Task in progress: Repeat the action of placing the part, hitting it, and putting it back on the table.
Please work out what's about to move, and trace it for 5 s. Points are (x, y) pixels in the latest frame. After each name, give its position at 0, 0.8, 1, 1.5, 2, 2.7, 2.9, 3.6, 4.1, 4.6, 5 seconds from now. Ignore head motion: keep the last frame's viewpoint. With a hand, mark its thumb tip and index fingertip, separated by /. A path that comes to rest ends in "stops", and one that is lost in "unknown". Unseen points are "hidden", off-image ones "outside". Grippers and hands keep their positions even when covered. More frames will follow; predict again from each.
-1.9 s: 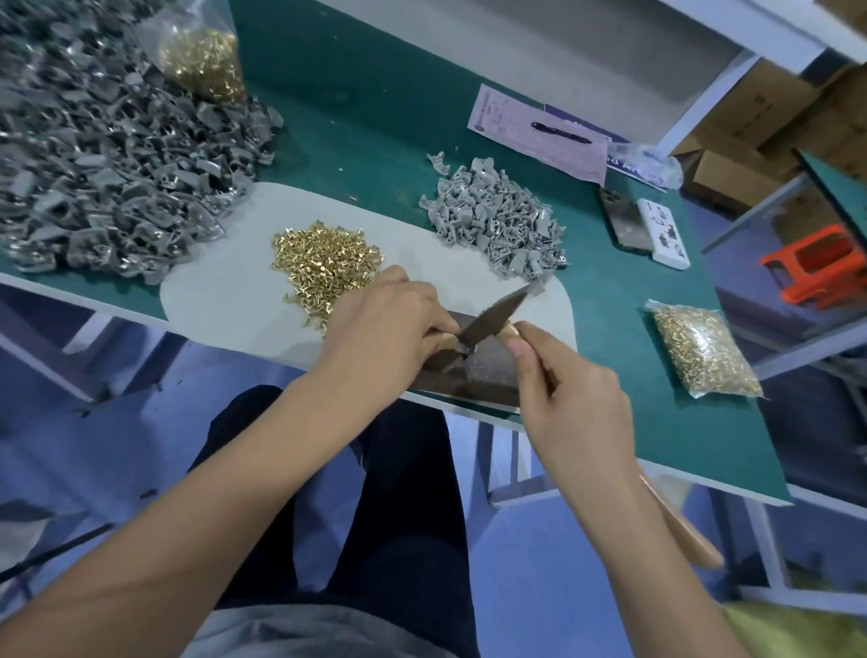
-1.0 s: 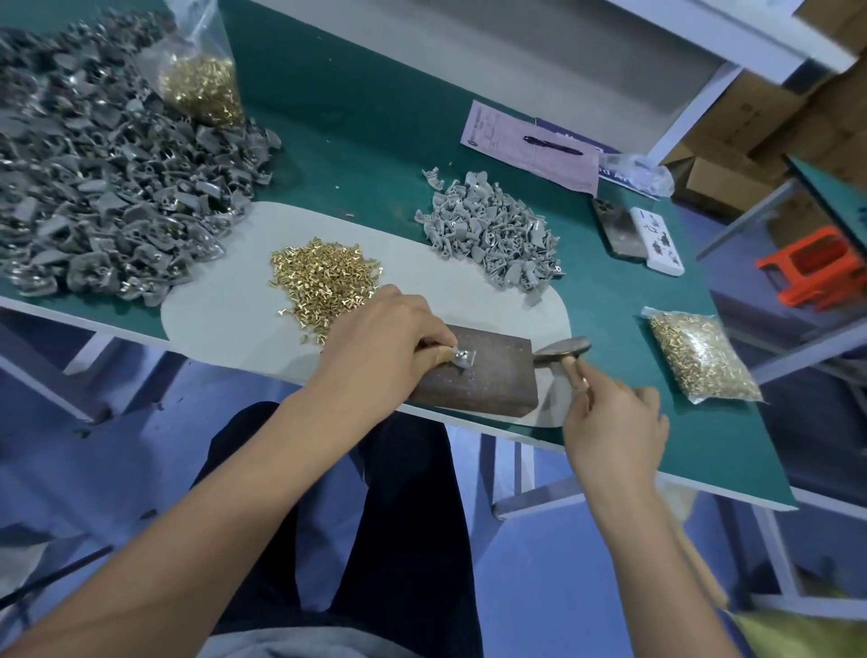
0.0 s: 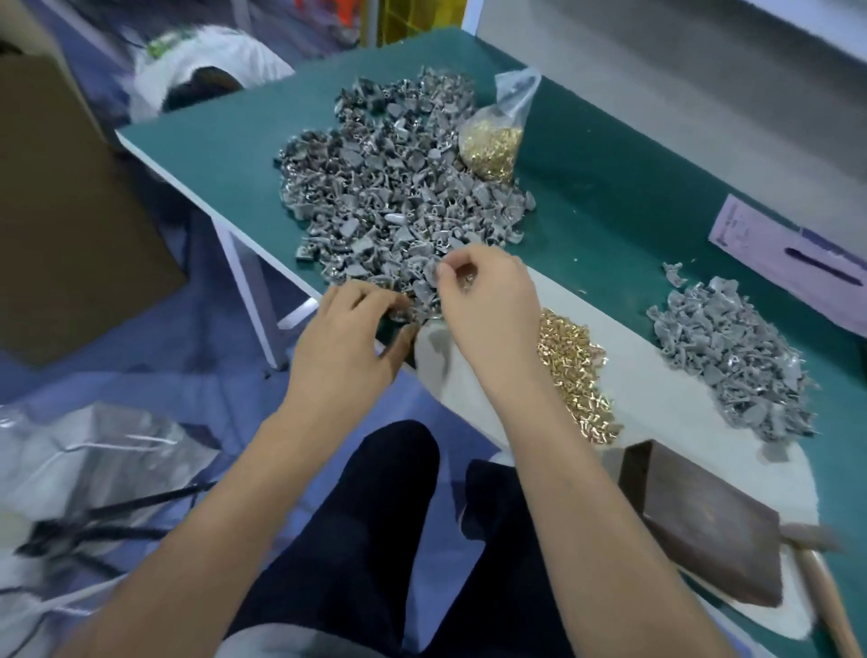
hammer with wooden handle: (833, 610) (833, 610) (833, 610) (833, 610) (833, 610) (833, 610) (833, 610) (833, 610) (833, 610) (833, 610) outside
small gray plastic part: hidden hidden hidden hidden (681, 357) (734, 418) (728, 484) (692, 513) (689, 511) (699, 522) (703, 523)
left hand: (409, 325)/(402, 305) (540, 413)/(550, 409) (542, 405)/(551, 406) (590, 398)/(600, 394) (673, 357)/(698, 343) (736, 426)/(770, 423) (709, 479)/(736, 474) (696, 517)/(698, 504) (683, 513)/(692, 501) (690, 512)/(693, 507) (692, 510)/(696, 508)
right hand: (449, 264)/(439, 274) (582, 395)/(576, 371) (588, 389)/(577, 384) (619, 381)/(618, 361) (793, 421)/(760, 403) (782, 441)/(785, 423) (780, 491)/(785, 473) (700, 514)/(691, 509) (711, 514)/(690, 519) (777, 531)/(762, 528) outside/(863, 622)

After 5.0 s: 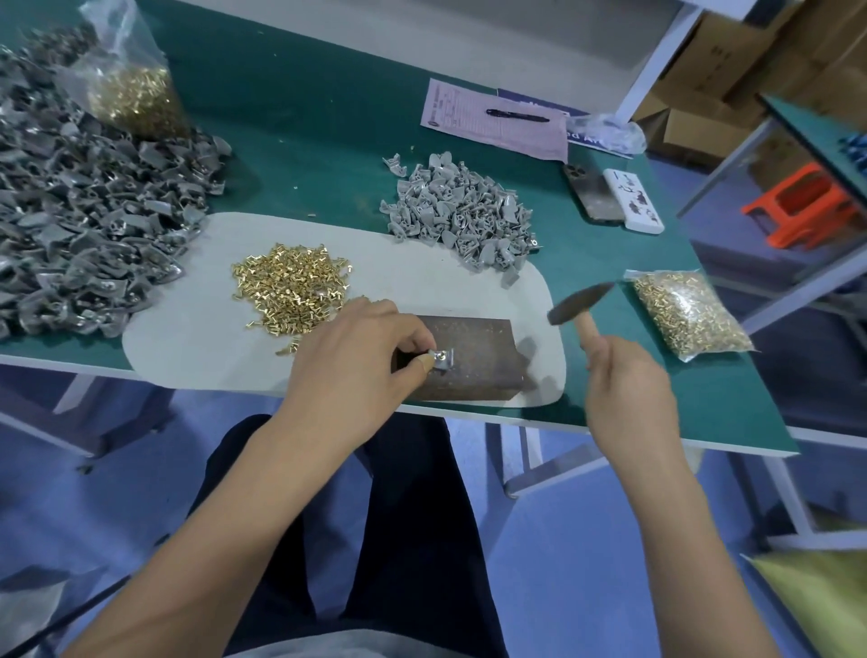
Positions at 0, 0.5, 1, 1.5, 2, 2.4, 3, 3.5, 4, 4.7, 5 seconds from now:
hammer with wooden handle: (626, 400) (592, 399) (591, 402) (660, 423) (624, 429) stops
small gray plastic part: (442, 358) (441, 361) (440, 364) (444, 361) (391, 328) (194, 321) (67, 259) hidden hidden hidden hidden
left hand: (431, 353)/(432, 350) (436, 345)/(435, 339) (439, 345)/(435, 335) (437, 346)/(435, 340) (374, 335)/(379, 331) (180, 325)/(190, 321) (58, 264)/(55, 252) (244, 338)/(239, 309) (318, 338)/(321, 319) (373, 294)/(384, 299) (470, 271)/(479, 287)
right hand: (599, 336)/(585, 362) (507, 347)/(501, 330) (494, 355)/(483, 334) (590, 360)/(580, 340) (410, 326)/(398, 316) (211, 317)/(203, 320) (77, 248)/(80, 259) (336, 293)/(335, 278) (387, 306)/(373, 297) (410, 284)/(402, 275) (482, 289)/(479, 275)

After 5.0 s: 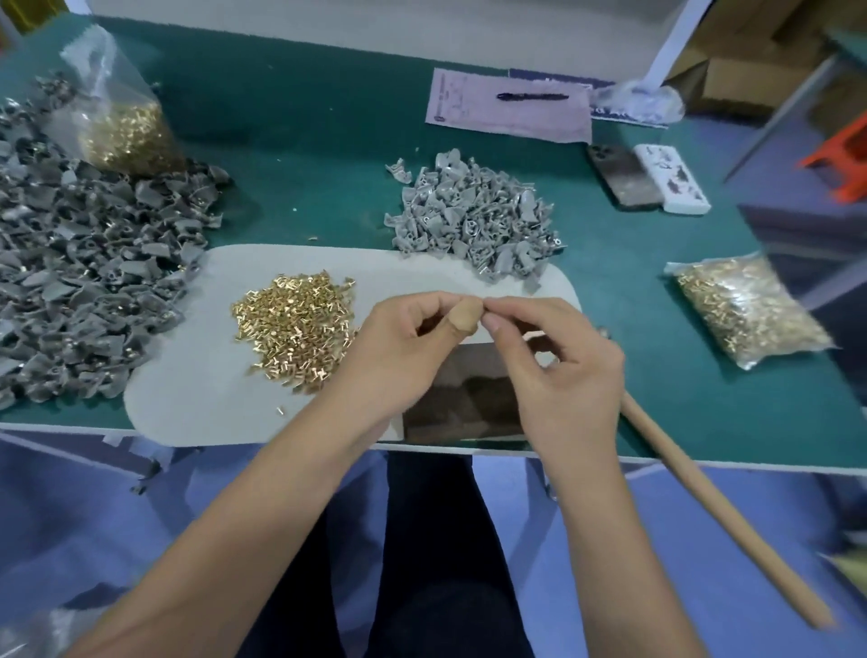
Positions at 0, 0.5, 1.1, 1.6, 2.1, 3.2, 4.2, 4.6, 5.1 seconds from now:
hammer with wooden handle: (688, 471) (688, 471) (688, 471) (688, 471) (688, 471) (688, 471) (673, 466) (627, 479) (627, 480)
small gray plastic part: hidden (506, 263) (511, 304) (450, 383) (441, 386) (429, 393) (446, 394) (445, 397) (444, 401)
left hand: (478, 299)/(491, 315) (506, 267)/(518, 243) (513, 303)/(509, 316) (446, 373)/(464, 357) (450, 400)/(441, 389) (427, 389)/(425, 382) (434, 384)/(434, 387) (442, 379)/(434, 381) (441, 381)/(439, 376)
right hand: (494, 319)/(489, 303) (569, 338)/(561, 336) (571, 338)/(560, 346) (532, 365)/(520, 363) (491, 393)/(483, 389) (447, 384)/(450, 409) (575, 383)/(558, 357) (512, 396)/(497, 368) (511, 406)/(495, 375)

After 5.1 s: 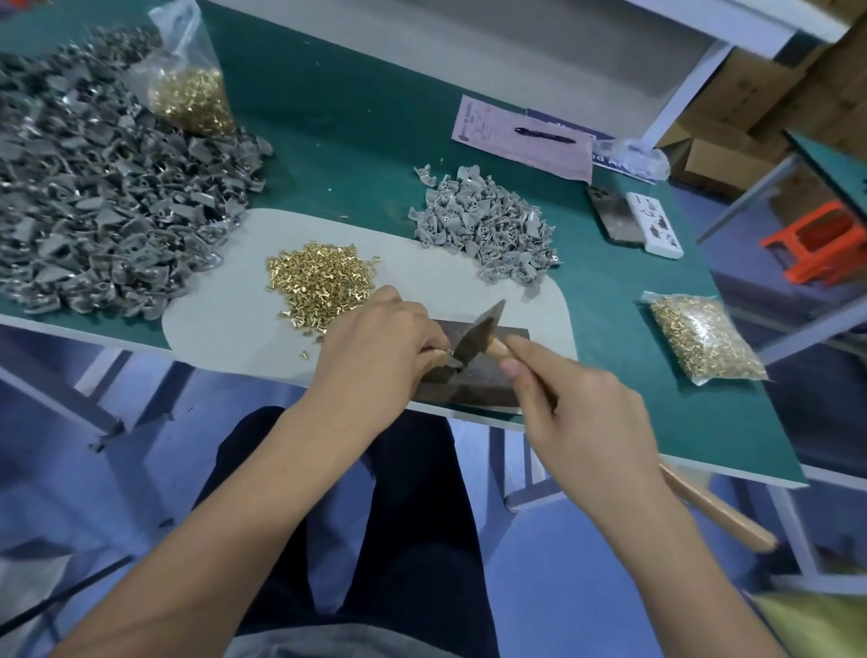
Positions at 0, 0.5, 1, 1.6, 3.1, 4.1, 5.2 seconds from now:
hammer with wooden handle: (603, 423) (649, 455) (620, 438) (620, 438) (620, 438) (620, 438) (618, 413)
small gray plastic part: (452, 362) (457, 359) (412, 360) (211, 308) (458, 345) (461, 352) (468, 357)
left hand: (454, 344)/(450, 342) (450, 346)/(449, 344) (405, 364)/(408, 364) (205, 315)/(204, 315) (453, 352)/(457, 348) (451, 351)/(454, 346) (463, 346)/(458, 349)
right hand: (516, 364)/(503, 340) (605, 378)/(597, 351) (421, 354)/(412, 351) (223, 305)/(212, 308) (475, 349)/(474, 366) (471, 350)/(471, 365) (563, 344)/(547, 338)

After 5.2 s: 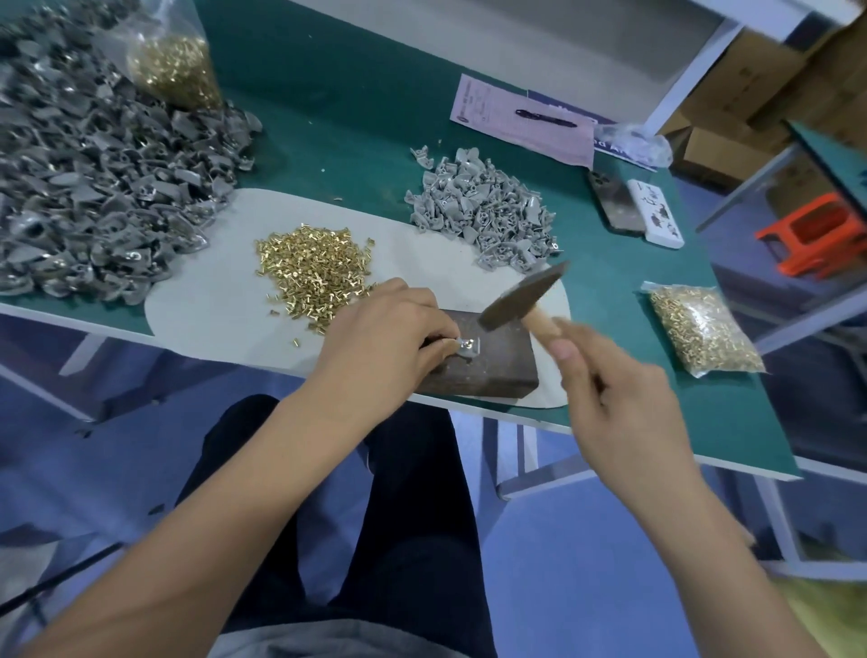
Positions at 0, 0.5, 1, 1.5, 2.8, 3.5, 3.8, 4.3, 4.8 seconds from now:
hammer with wooden handle: (623, 407) (636, 412) (601, 425) (639, 415) (615, 431) stops
left hand: (461, 335)/(456, 339) (461, 333)/(461, 333) (462, 330)/(463, 328) (462, 328)/(465, 327) (106, 302)/outside (212, 269)/(151, 197) (327, 331)/(327, 290) (349, 304)/(348, 306) (373, 272)/(374, 265)
right hand: (567, 335)/(548, 328) (560, 341)/(545, 325) (545, 360)/(529, 328) (596, 341)/(586, 312) (125, 234)/(107, 237) (205, 211)/(194, 212) (391, 262)/(381, 264) (411, 285)/(401, 288) (403, 281)/(398, 272)

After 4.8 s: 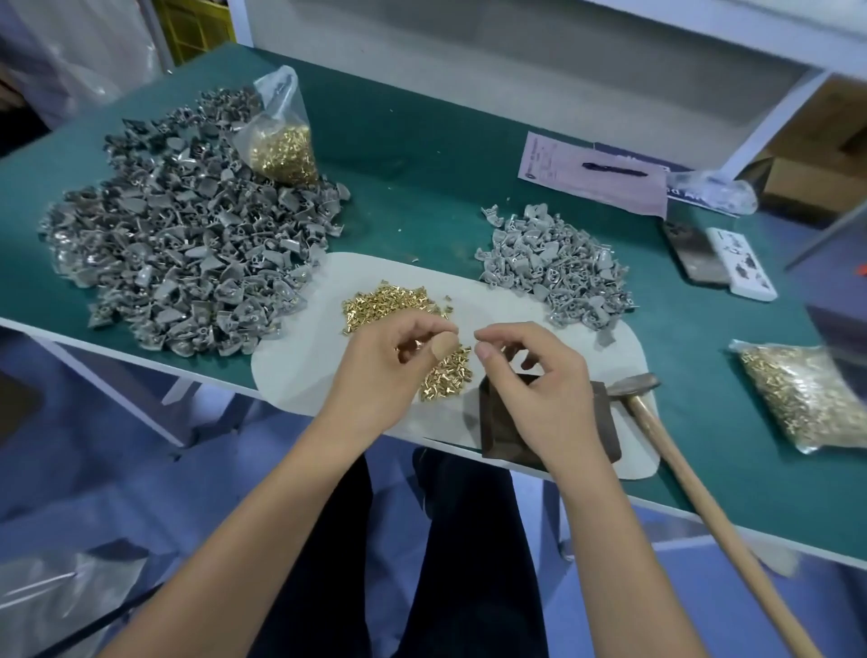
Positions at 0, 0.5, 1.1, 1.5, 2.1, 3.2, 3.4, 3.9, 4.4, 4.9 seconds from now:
small gray plastic part: hidden hidden (609, 334) (613, 334) (548, 387) (536, 414) (552, 420) (566, 415) (554, 414) (549, 413)
left hand: (453, 338)/(455, 332) (563, 345)/(566, 332) (613, 343)/(622, 331) (620, 349)/(618, 338) (547, 394)/(552, 393) (526, 396)/(562, 407) (551, 408)/(581, 398) (554, 407)/(584, 389) (547, 417)/(547, 404) (550, 414)/(559, 406)
right hand: (481, 347)/(478, 339) (571, 362)/(567, 356) (644, 399)/(645, 392) (653, 400)/(651, 377) (628, 398)/(624, 383) (628, 398)/(626, 383) (625, 400)/(621, 388) (622, 396)/(622, 388) (574, 418)/(572, 411) (556, 408)/(545, 405)

